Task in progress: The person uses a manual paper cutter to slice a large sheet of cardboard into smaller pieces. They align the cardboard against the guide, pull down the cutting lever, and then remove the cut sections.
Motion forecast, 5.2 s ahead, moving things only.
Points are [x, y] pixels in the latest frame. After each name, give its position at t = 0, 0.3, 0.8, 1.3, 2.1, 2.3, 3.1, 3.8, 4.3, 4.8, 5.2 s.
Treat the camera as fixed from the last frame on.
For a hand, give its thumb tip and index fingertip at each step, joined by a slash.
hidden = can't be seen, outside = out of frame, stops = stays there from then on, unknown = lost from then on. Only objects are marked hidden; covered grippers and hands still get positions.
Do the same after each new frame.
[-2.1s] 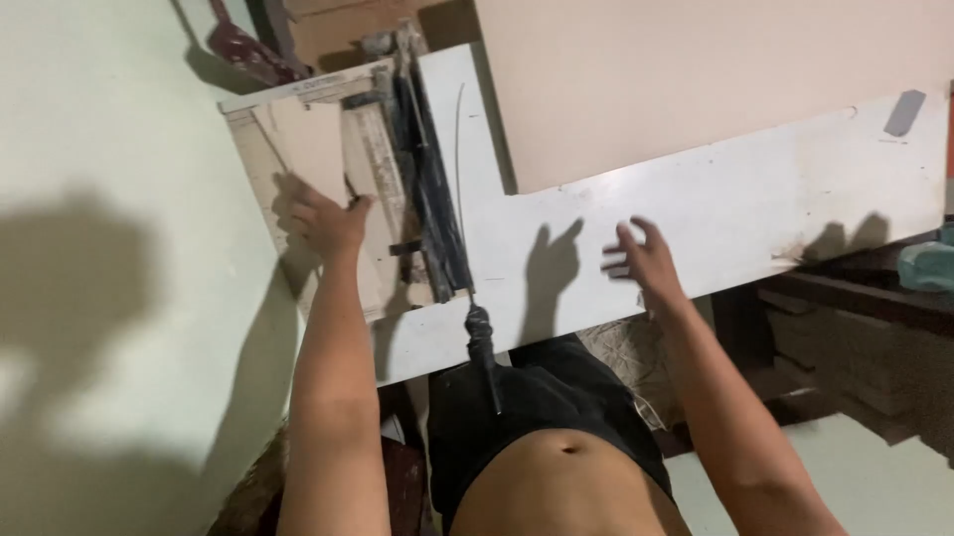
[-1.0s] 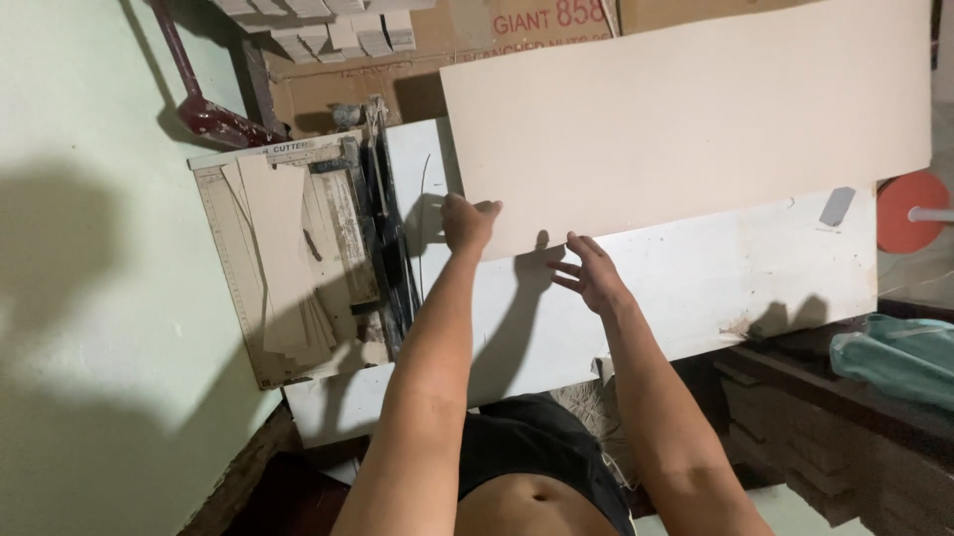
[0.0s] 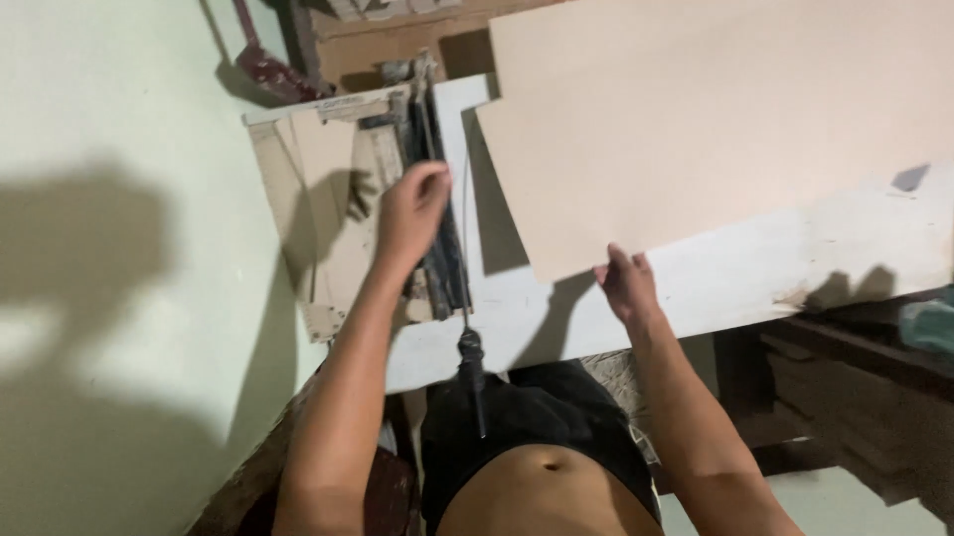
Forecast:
large beige cardboard sheet: [715, 137] [671, 174] [637, 179] [623, 192] [643, 185] [643, 185] [643, 185] [643, 185] [643, 185] [653, 183] [632, 187]
paper cutter lever with black handle: [461, 275] [461, 275] [461, 275] [461, 275] [455, 246] [456, 271] [456, 271] [456, 271] [459, 251] [465, 271] [465, 271]
beige cardboard strip: hidden hidden hidden hidden [440, 198] [440, 198] [406, 229] hidden hidden hidden hidden
left hand: [447, 175]/[445, 165] [399, 271]/[393, 262] [450, 252]/[431, 209] [445, 261]/[428, 206] [439, 264]/[431, 192] [439, 261]/[432, 193] [431, 299]/[423, 316] [440, 261]/[428, 191] [439, 261]/[431, 192] [362, 287]/[365, 290] [447, 264]/[429, 207]
right hand: [610, 245]/[620, 249] [555, 289]/[561, 296] [516, 272]/[517, 273] [521, 276]/[524, 281] [465, 359]/[482, 318] [455, 384]/[484, 326] [545, 262]/[585, 275] [508, 278]/[512, 290] [458, 369]/[483, 325] [568, 269]/[596, 268] [532, 275]/[545, 267]

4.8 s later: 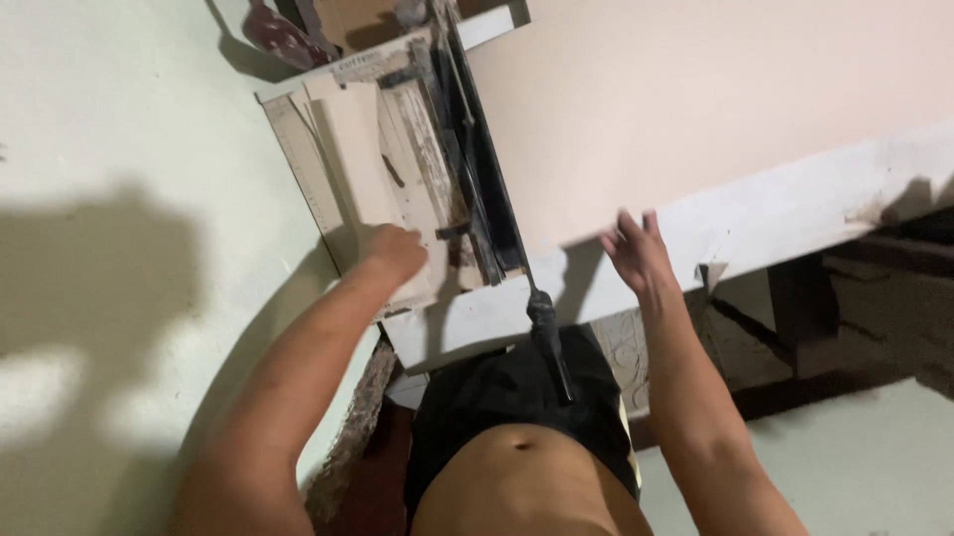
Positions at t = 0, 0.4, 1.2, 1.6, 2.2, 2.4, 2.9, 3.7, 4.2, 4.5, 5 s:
large beige cardboard sheet: [715, 101] [698, 107] [706, 103] [713, 110] [701, 99] [701, 99] [701, 99] [701, 99] [701, 99] [701, 99] [687, 105]
paper cutter lever with black handle: [516, 226] [516, 226] [514, 227] [516, 226] [516, 226] [504, 200] [516, 225] stops
beige cardboard strip: hidden hidden [480, 149] [367, 183] hidden hidden hidden hidden hidden hidden hidden
beige cardboard strip: hidden hidden hidden hidden hidden [477, 144] [473, 174] hidden hidden hidden hidden
beige cardboard strip: hidden hidden hidden hidden hidden hidden hidden hidden [480, 146] [435, 183] hidden
left hand: [406, 261]/[409, 264] [496, 224]/[469, 164] [503, 202]/[496, 178] [393, 262]/[412, 256] [489, 225]/[468, 149] [490, 228]/[472, 151] [505, 250]/[489, 253] [489, 221]/[468, 147] [491, 221]/[494, 162] [469, 262]/[467, 272] [492, 221]/[466, 150]
right hand: [621, 212]/[649, 208] [585, 224]/[598, 213] [539, 324]/[558, 279] [632, 219]/[640, 221] [562, 294]/[568, 228] [526, 316]/[539, 281] [593, 232]/[633, 218] [560, 276]/[567, 233] [527, 337]/[558, 283] [623, 188]/[646, 211] [587, 212]/[590, 218]

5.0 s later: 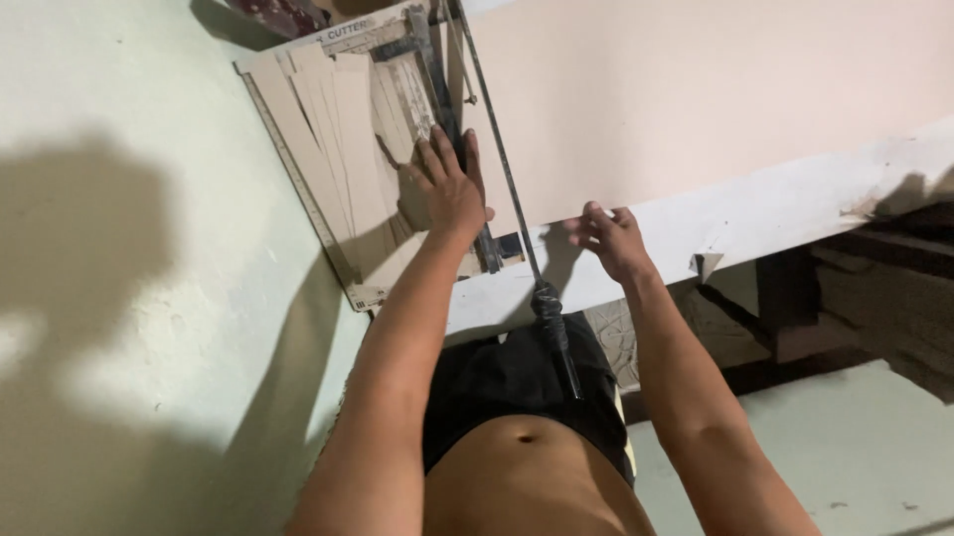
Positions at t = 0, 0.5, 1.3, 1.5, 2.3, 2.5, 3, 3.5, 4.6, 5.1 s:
large beige cardboard sheet: [701, 95] [706, 85] [695, 105] [693, 102] [723, 97] [723, 97] [685, 101] [691, 93] [675, 98] [681, 86]
paper cutter lever with black handle: [520, 220] [504, 176] [523, 218] [523, 218] [523, 218] [523, 218] [523, 218] [508, 181] [521, 218] [505, 178]
beige cardboard strip: hidden hidden hidden hidden [482, 131] [449, 164] hidden hidden hidden hidden
left hand: [491, 211]/[466, 136] [487, 212]/[469, 133] [441, 229]/[452, 195] [498, 218]/[474, 141] [505, 197]/[498, 188] [491, 246]/[486, 250] [503, 217]/[472, 156] [493, 215]/[474, 133] stops
right hand: [589, 204]/[591, 209] [528, 295]/[541, 261] [587, 219]/[595, 222] [584, 218]/[585, 215] [556, 320]/[566, 285] [621, 191]/[643, 210] [586, 214]/[584, 219] [536, 307]/[545, 266] [594, 203]/[591, 204] [529, 296]/[542, 263]

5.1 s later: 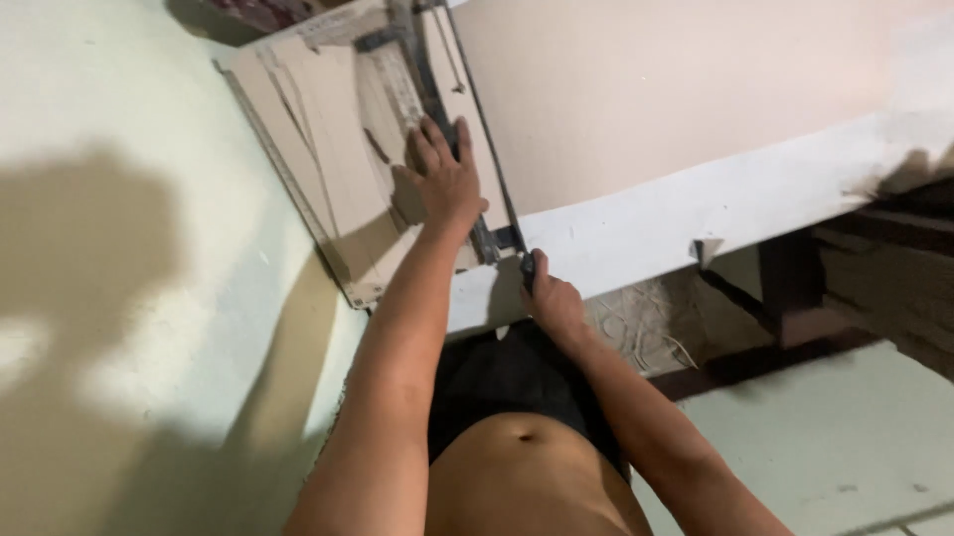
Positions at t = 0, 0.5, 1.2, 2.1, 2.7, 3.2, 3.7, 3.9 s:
large beige cardboard sheet: [678, 74] [678, 74] [678, 74] [678, 74] [638, 84] [661, 85] stops
paper cutter lever with black handle: [498, 171] [515, 210] [515, 210] [515, 210] [515, 210] [505, 173] [521, 205] [517, 212]
beige cardboard strip: [470, 116] [427, 175] hidden hidden hidden hidden hidden hidden
beige cardboard strip: hidden hidden hidden hidden hidden [479, 118] [479, 118] [474, 162]
left hand: [482, 206]/[460, 123] [471, 249]/[471, 252] [480, 199]/[452, 121] [469, 239]/[455, 252] [485, 198]/[456, 123] [484, 203]/[460, 121] [491, 175]/[498, 139] [515, 230]/[512, 242]
right hand: [525, 289]/[538, 256] [625, 166]/[636, 189] [573, 207]/[572, 228] [626, 167]/[643, 190] [587, 192]/[580, 205] [530, 291]/[542, 254] [535, 320]/[565, 255] [572, 299]/[563, 261]

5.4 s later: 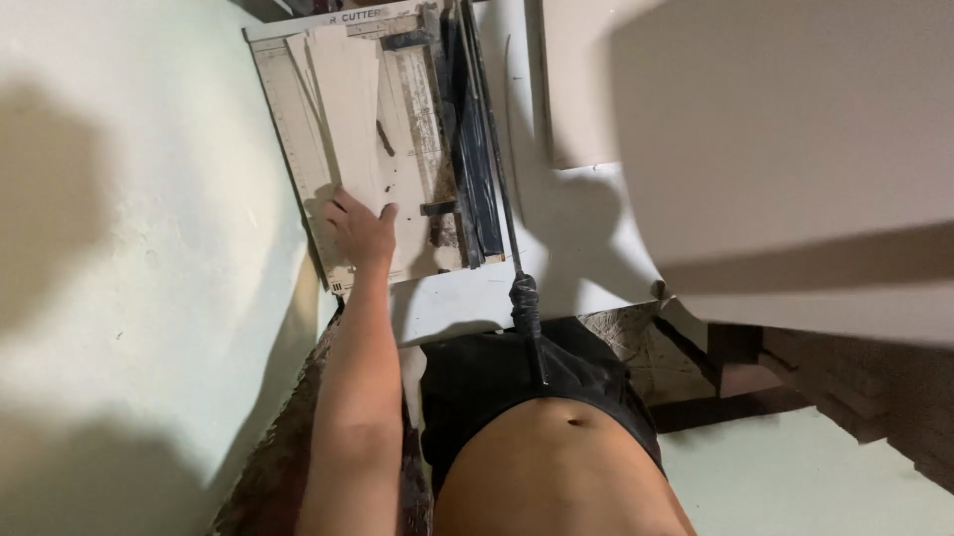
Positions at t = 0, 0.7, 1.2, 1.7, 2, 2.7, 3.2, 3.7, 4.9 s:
large beige cardboard sheet: hidden [676, 133] [614, 158] [614, 135] [629, 135] [629, 135] [608, 142] [607, 136] [616, 136]
beige cardboard strip: hidden hidden hidden hidden hidden [474, 157] [355, 141] [355, 141] hidden
left hand: [393, 207]/[339, 190] [422, 230]/[388, 180] [460, 232]/[449, 188] [483, 218]/[468, 142] [475, 215]/[462, 143] [482, 236]/[475, 241] [467, 214]/[471, 159] [483, 218]/[464, 161] [478, 226]/[484, 194]

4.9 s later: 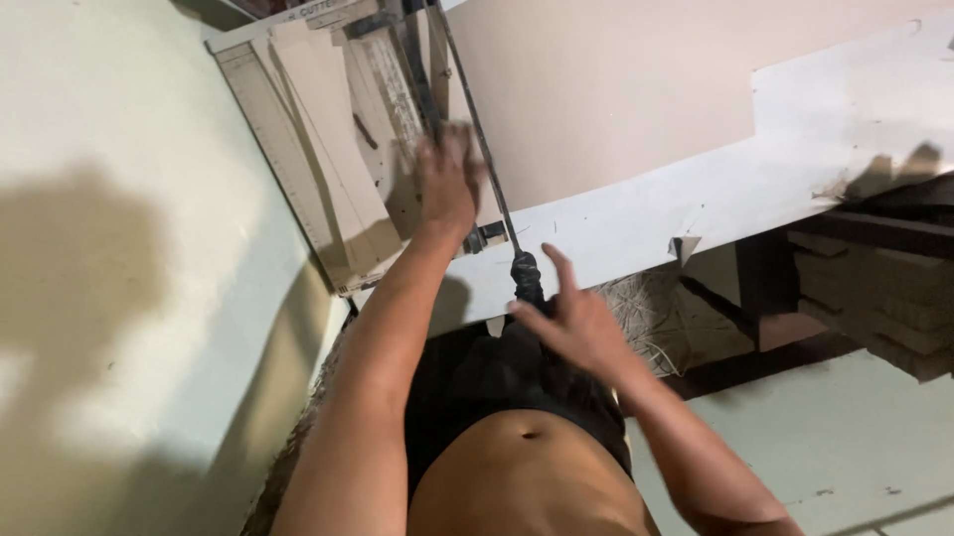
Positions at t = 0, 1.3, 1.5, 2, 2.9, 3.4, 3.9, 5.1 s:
large beige cardboard sheet: [608, 86] [608, 86] [608, 86] [591, 99] [578, 74] [578, 74] [557, 80] [556, 86]
paper cutter lever with black handle: [499, 194] [487, 167] [496, 196] [496, 196] [482, 154] [500, 193] stops
beige cardboard strip: hidden [459, 117] [459, 117] [358, 154] hidden hidden hidden hidden
beige cardboard strip: hidden hidden hidden hidden [453, 105] [414, 142] [364, 140] hidden
left hand: [474, 207]/[475, 173] [472, 200]/[449, 119] [473, 195]/[465, 137] [403, 218]/[419, 204] [470, 197]/[444, 117] [443, 235]/[445, 242] [477, 195]/[448, 129] [398, 232]/[403, 237]
right hand: [515, 306]/[543, 252] [523, 293]/[529, 242] [523, 309]/[549, 253] [588, 203]/[596, 209] [513, 290]/[523, 239] [593, 165]/[601, 180] [563, 187]/[564, 186] [592, 178]/[596, 186]

